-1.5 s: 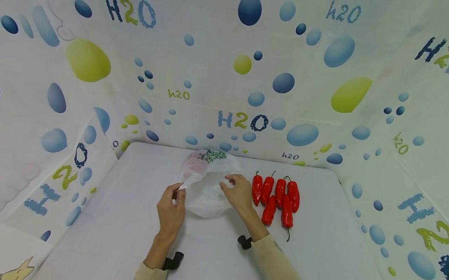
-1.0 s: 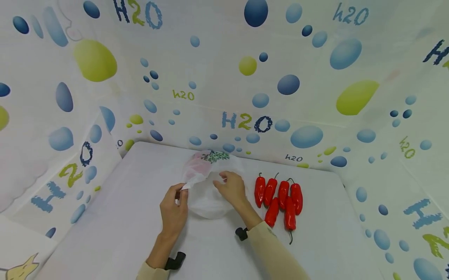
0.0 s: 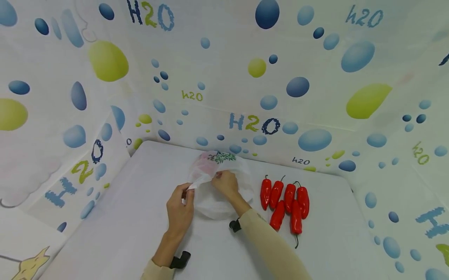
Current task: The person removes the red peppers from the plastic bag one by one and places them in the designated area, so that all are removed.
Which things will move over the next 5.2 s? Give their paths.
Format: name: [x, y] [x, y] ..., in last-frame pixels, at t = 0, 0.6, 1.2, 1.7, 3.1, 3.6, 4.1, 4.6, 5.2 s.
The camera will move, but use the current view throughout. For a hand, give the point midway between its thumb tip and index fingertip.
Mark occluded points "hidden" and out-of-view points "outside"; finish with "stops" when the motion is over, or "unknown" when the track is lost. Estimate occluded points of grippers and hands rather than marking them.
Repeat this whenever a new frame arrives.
red pepper: hidden hidden hidden hidden [223, 179] [224, 178] [228, 182] [230, 181] [235, 182]
right hand: [211, 177] [210, 178] [212, 178] [212, 176] [217, 177] [219, 178] [223, 182] [226, 187] [233, 193]

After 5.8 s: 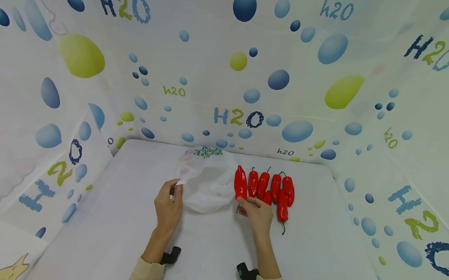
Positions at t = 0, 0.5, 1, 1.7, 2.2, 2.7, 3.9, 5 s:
red pepper: [241, 184] [254, 192] [260, 201] [258, 209] [256, 205] stops
right hand: [237, 196] [247, 206] [252, 215] [251, 221] [249, 203] [212, 183] [191, 173] [182, 175]

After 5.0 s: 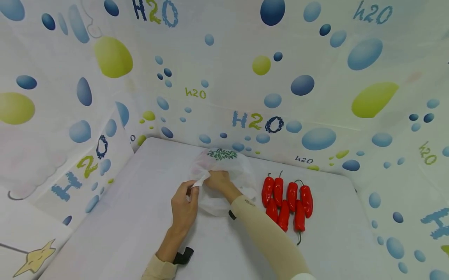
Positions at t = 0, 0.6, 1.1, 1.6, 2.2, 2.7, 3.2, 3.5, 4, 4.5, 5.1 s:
red pepper: hidden hidden [215, 170] [222, 170] [228, 171] [237, 176] [243, 178] [249, 180] [260, 187] [266, 199] [268, 208]
right hand: [198, 176] [203, 178] [209, 172] [215, 170] [224, 169] [233, 174] [239, 179] [246, 182] [257, 190] [263, 201] [264, 209]

